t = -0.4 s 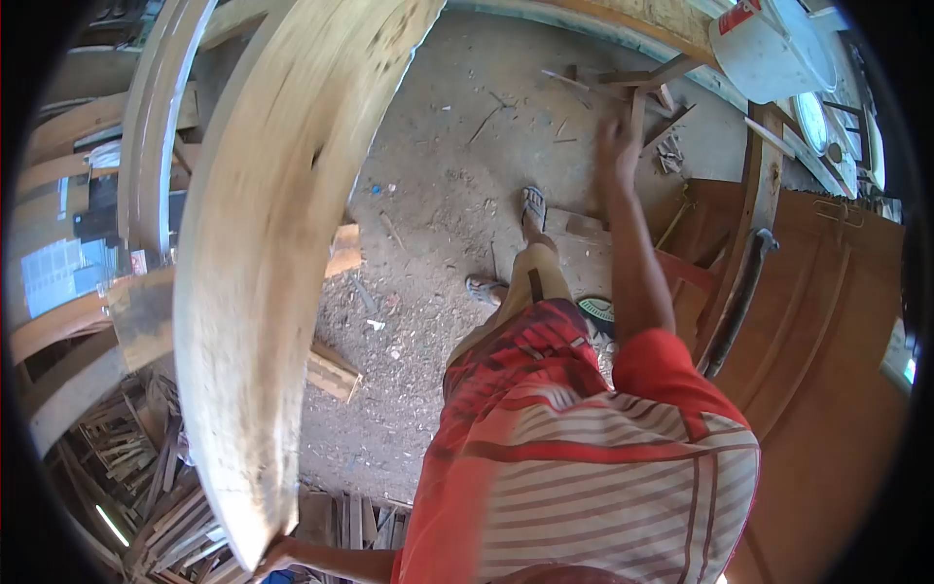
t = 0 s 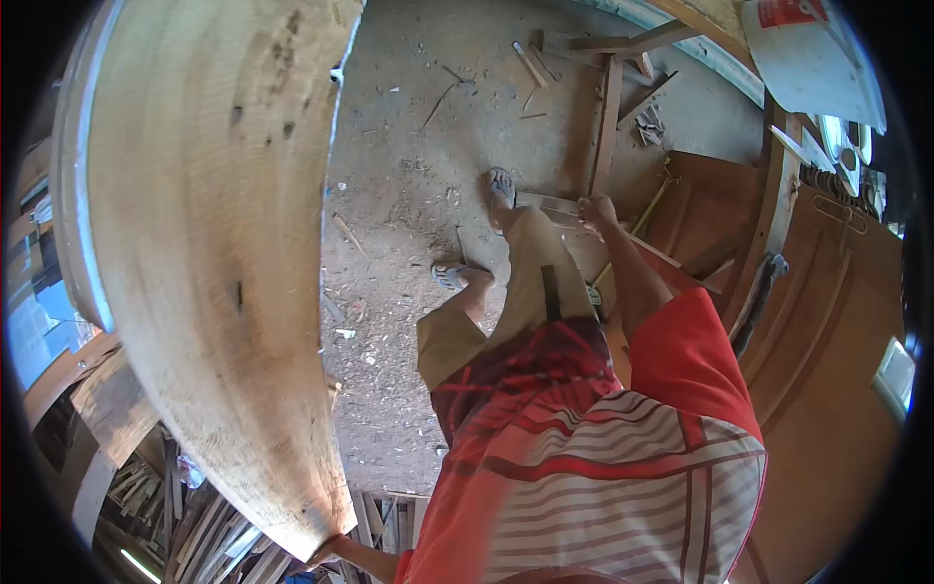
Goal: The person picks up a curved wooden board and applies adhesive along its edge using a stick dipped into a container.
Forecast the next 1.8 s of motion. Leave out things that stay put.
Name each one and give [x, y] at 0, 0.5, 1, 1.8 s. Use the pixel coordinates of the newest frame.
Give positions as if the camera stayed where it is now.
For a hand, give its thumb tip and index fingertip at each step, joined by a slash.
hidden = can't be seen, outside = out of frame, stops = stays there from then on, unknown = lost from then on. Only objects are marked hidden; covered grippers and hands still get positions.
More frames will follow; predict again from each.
right hand: [573, 210]/[576, 211] [535, 115]/[539, 114] [535, 74]/[539, 71] [522, 80]/[527, 76]

